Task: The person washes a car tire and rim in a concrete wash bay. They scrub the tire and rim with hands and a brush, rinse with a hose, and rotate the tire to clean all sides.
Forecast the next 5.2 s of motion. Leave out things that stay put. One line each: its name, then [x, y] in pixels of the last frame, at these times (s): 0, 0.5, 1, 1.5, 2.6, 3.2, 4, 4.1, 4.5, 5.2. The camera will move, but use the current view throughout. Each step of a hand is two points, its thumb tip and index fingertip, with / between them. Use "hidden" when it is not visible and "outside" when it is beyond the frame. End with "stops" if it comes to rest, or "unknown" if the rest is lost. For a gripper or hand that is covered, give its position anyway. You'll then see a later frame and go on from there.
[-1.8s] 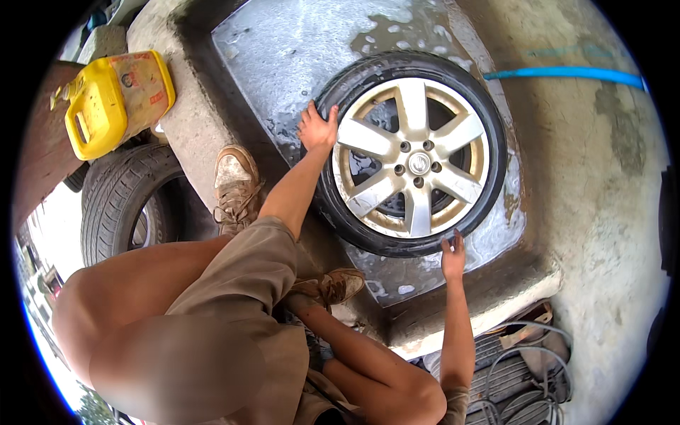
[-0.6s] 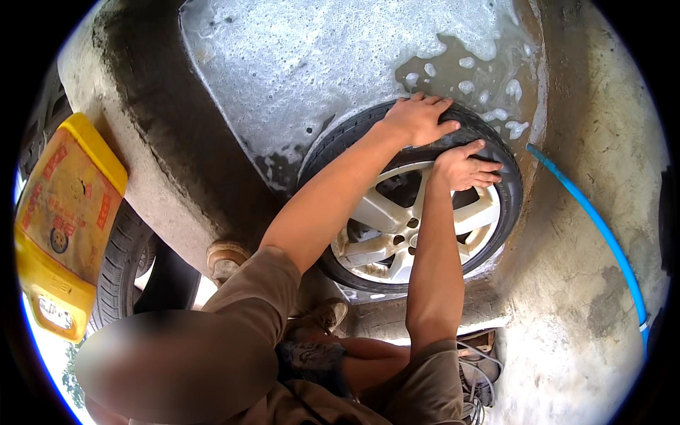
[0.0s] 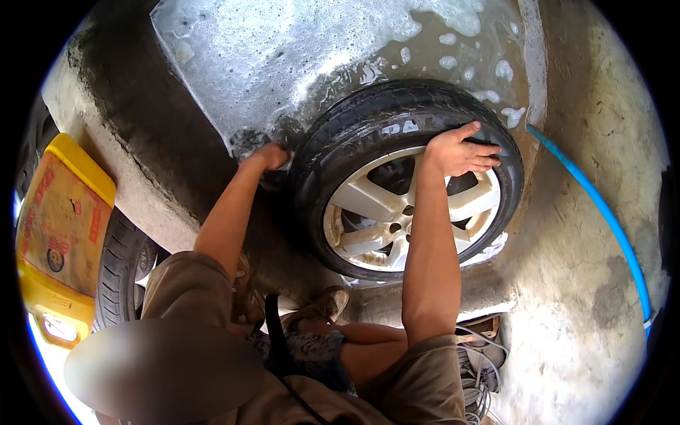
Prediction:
left hand: [295, 150]/[286, 150] [287, 93]/[280, 95] [379, 98]/[375, 82] [340, 91]/[337, 104] [303, 149]/[305, 139] stops

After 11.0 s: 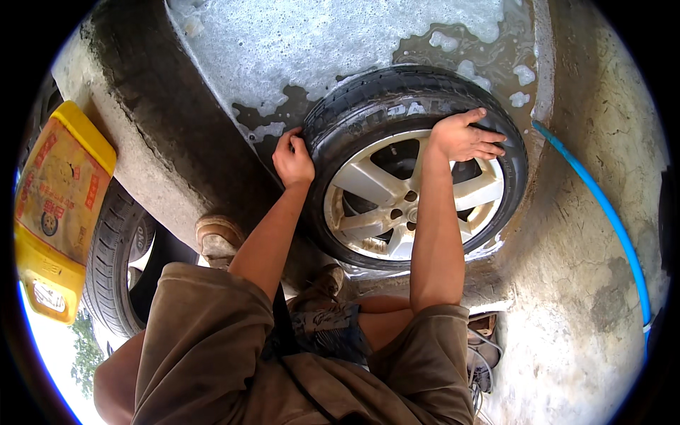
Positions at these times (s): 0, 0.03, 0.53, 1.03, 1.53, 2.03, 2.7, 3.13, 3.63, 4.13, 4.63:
left hand: [294, 138]/[297, 130] [294, 138]/[297, 130] [294, 138]/[298, 131] [295, 138]/[298, 131] [294, 138]/[298, 131] [301, 121]/[303, 117] outside [377, 94]/[378, 76] outside [322, 71]/[317, 79] [284, 13]/[279, 10]

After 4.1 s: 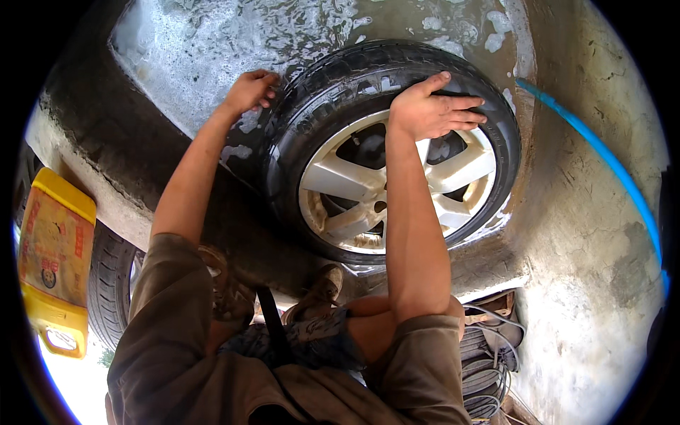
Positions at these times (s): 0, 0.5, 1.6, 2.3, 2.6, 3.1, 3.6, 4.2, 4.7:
left hand: [273, 73]/[272, 82] [223, 26]/[219, 23] [278, 138]/[269, 124] [281, 137]/[270, 124] [281, 137]/[270, 124] [282, 138]/[270, 124] [282, 138]/[270, 124] [281, 137]/[268, 120] [271, 111]/[274, 111]

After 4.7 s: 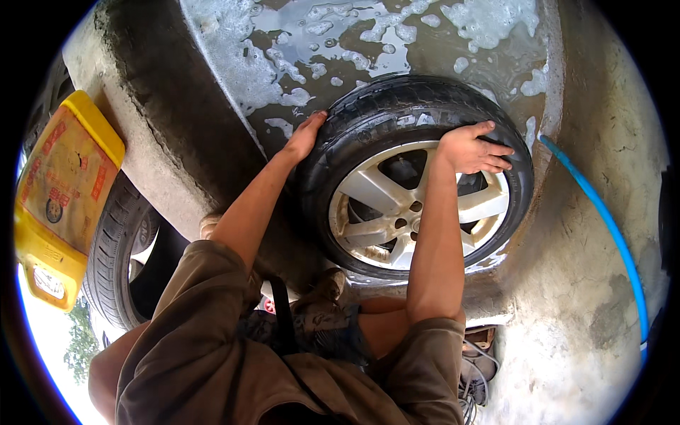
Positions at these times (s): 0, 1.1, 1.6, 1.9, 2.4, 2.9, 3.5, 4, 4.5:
left hand: [323, 111]/[321, 112] [351, 107]/[347, 100] [352, 141]/[341, 114] stops

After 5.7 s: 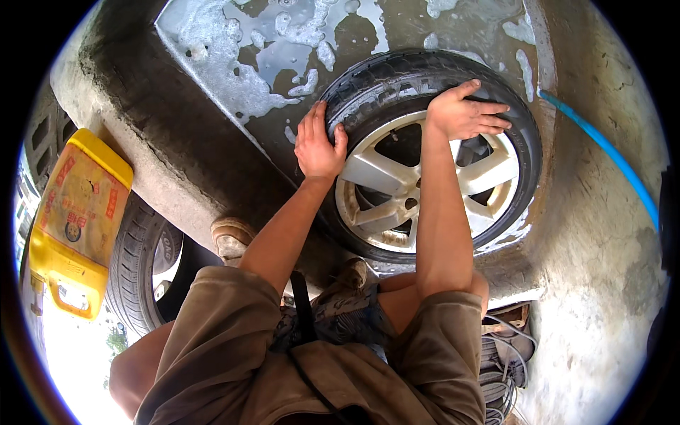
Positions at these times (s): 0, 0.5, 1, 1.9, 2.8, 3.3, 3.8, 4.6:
black car tire on silver alloy rim: [425, 165] [425, 165] [425, 165] [415, 158] [394, 155] [386, 153] [395, 150] [425, 165]
left hand: [337, 125]/[324, 101] [336, 125]/[323, 100] [339, 126]/[323, 102] [342, 130]/[325, 105] [354, 134]/[335, 111] [337, 119]/[322, 107] [321, 116]/[320, 112] [311, 113]/[312, 110]

